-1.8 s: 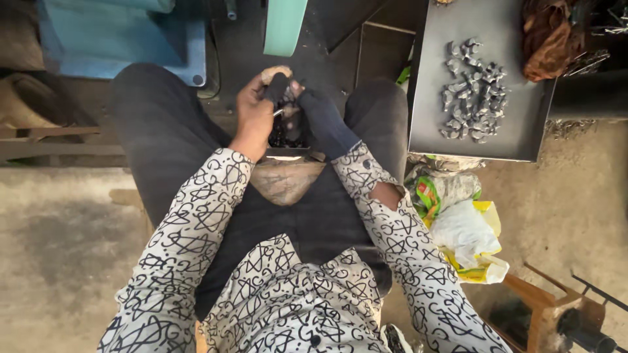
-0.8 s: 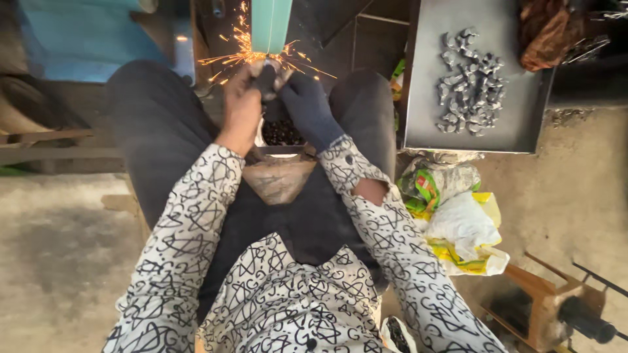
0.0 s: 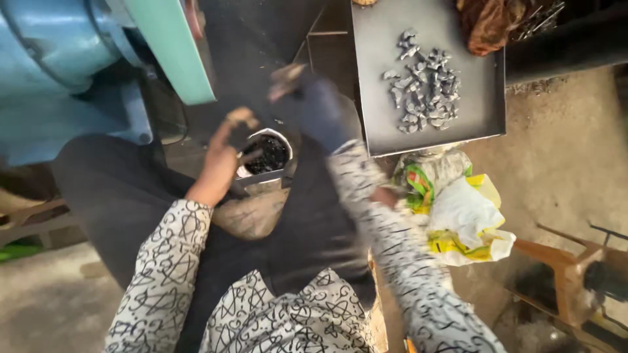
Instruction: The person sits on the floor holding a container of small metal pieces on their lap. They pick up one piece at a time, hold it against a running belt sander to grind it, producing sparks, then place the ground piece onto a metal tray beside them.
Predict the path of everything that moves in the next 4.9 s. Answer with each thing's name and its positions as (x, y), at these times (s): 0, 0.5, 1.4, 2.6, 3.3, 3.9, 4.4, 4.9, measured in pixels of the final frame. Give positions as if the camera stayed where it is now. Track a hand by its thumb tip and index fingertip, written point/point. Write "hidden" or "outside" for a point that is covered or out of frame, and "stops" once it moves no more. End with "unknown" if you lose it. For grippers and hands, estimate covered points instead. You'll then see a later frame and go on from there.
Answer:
small metal piece: hidden (216, 134) (220, 146) (236, 102) (222, 109) hidden hidden hidden
small metal piece: hidden hidden hidden hidden hidden hidden (216, 143) (214, 111)
left hand: (237, 150)/(244, 123) (209, 127)/(215, 112) (209, 129)/(214, 118) (226, 116)/(233, 98) (230, 127)/(230, 111) (247, 144)/(255, 125) (210, 124)/(217, 119) (217, 119)/(222, 106)
right hand: (279, 99)/(283, 84) (227, 137)/(222, 148) (226, 137)/(227, 124) (247, 91)/(241, 94) (236, 131)/(233, 119) (308, 84)/(311, 73) (228, 132)/(218, 138) (232, 115)/(228, 120)

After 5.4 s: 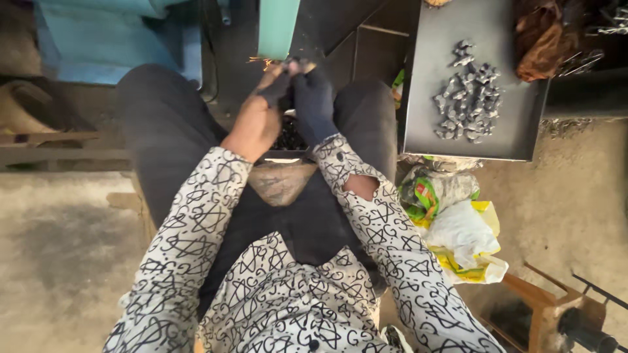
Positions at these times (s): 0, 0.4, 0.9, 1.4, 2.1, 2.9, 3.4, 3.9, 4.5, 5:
small metal piece: (289, 65) (280, 96) (291, 67) (273, 66) (345, 68) (427, 71) stops
small metal piece: hidden hidden hidden hidden hidden hidden (264, 108) (281, 71) (270, 103) (294, 74)
left hand: (271, 81)/(279, 68) (270, 94)/(275, 77) (278, 85)/(289, 67) (272, 81)/(280, 71) (277, 141)/(291, 111) (260, 105)/(266, 87) (264, 90)/(266, 80) (270, 87)/(279, 73) (259, 99)/(269, 80) (279, 98)/(286, 70)
right hand: (292, 72)/(288, 74) (288, 89)/(282, 97) (299, 58)/(292, 60) (280, 87)/(276, 91) (441, 33)/(457, 34) (281, 96)/(283, 92) (278, 102)/(270, 110) (287, 73)/(284, 79) (280, 101)/(280, 92) (298, 76)/(292, 85)

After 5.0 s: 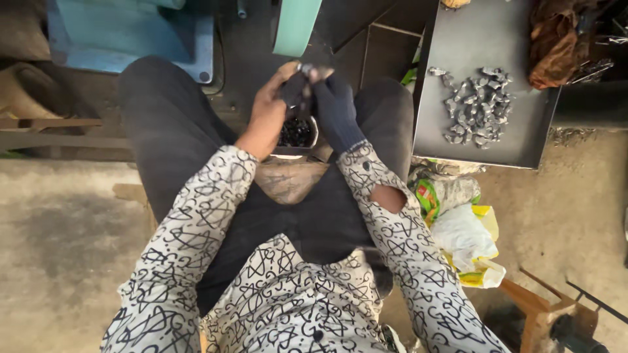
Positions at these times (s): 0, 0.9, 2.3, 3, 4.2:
small metal piece: (305, 71) (292, 78) hidden hidden hidden
small metal piece: hidden hidden (261, 99) (290, 67) (290, 89)
left hand: (289, 95)/(297, 67) (286, 89)/(292, 66) (255, 88)/(253, 72) (280, 73)/(290, 64) (279, 84)/(286, 75)
right hand: (309, 73)/(303, 82) (300, 94)/(296, 95) (284, 103)/(284, 91) (297, 68)/(288, 75) (290, 96)/(296, 82)

